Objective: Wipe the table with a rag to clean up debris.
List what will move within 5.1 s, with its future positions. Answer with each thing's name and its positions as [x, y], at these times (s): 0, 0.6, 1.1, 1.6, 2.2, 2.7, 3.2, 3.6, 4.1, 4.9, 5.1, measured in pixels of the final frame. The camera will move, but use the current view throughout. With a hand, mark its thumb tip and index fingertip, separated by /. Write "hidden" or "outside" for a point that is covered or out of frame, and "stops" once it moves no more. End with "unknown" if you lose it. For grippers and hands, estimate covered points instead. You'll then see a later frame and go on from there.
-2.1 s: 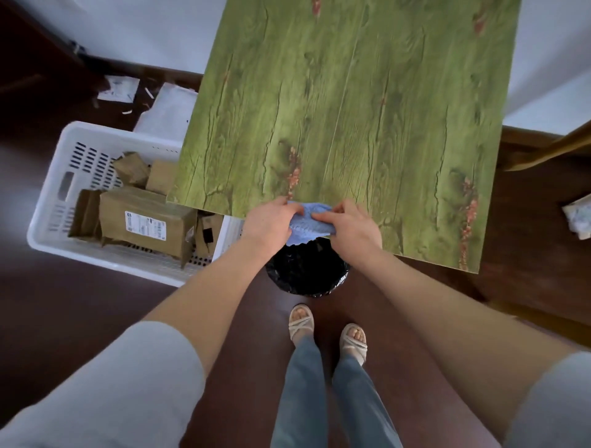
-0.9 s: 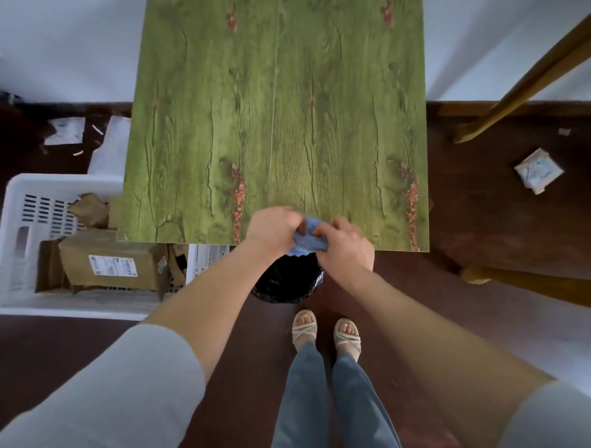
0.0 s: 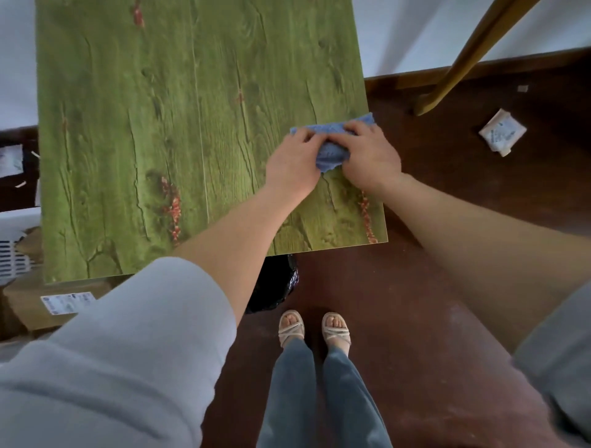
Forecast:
blue rag: [332, 143] [308, 234] [208, 231] [197, 286] [196, 195] [180, 174] [192, 197] [198, 266] [228, 281] [248, 278] [248, 288]
left hand: [317, 159]/[325, 132] [304, 233]/[309, 222] [188, 228]/[198, 220] [180, 279]/[194, 268] [158, 200]/[159, 185] [166, 179]/[157, 154] [164, 213]/[174, 199] [178, 278]/[180, 270] [207, 301]/[206, 288] [225, 286]/[227, 284] [227, 280]/[231, 286]
right hand: [344, 156]/[326, 133] [324, 257]/[321, 238] [224, 230]/[210, 214] [215, 277]/[213, 278] [221, 197]/[215, 189] [213, 186]/[181, 174] [218, 208]/[201, 197] [213, 289]/[200, 277] [235, 283]/[237, 279] [250, 281]/[248, 274] [250, 283]/[245, 277]

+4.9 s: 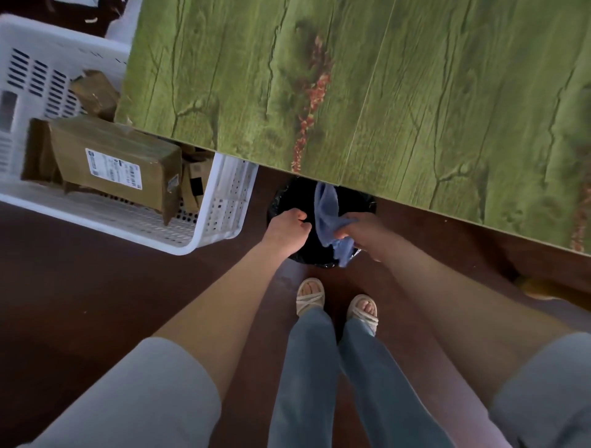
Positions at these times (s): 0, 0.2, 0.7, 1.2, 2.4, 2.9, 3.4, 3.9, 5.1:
blue rag: [332, 224] [330, 236] [328, 228] [328, 221] [329, 241] [372, 234] outside outside [414, 54]
left hand: [306, 222]/[303, 221] [312, 216]/[309, 225] [318, 214]/[313, 222] [307, 218]/[305, 211] [307, 230]/[319, 225] [340, 230]/[357, 176] outside outside [361, 143]/[383, 82]
right hand: [334, 228]/[333, 220] [335, 231]/[331, 222] [332, 223]/[331, 222] [347, 228]/[347, 223] [346, 233]/[346, 232] [373, 205]/[369, 208] outside outside [429, 134]/[410, 93]

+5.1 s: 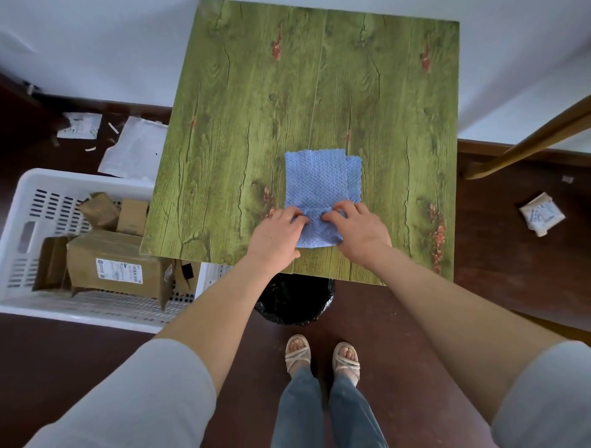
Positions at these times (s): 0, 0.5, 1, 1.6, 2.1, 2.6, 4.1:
blue rag: [320, 196] [328, 183] [328, 176] [308, 236] [321, 247] [322, 222] [438, 25]
left hand: [300, 247]/[307, 212] [298, 176]/[293, 176] [294, 177]/[292, 143] [293, 236]/[297, 225] [298, 244]/[309, 235] [308, 213]/[298, 227] [410, 52]/[399, 30]
right hand: [339, 236]/[324, 213] [357, 167]/[362, 170] [357, 174]/[372, 144] [326, 233]/[314, 219] [348, 248]/[332, 233] [346, 236]/[337, 216] [454, 42]/[461, 50]

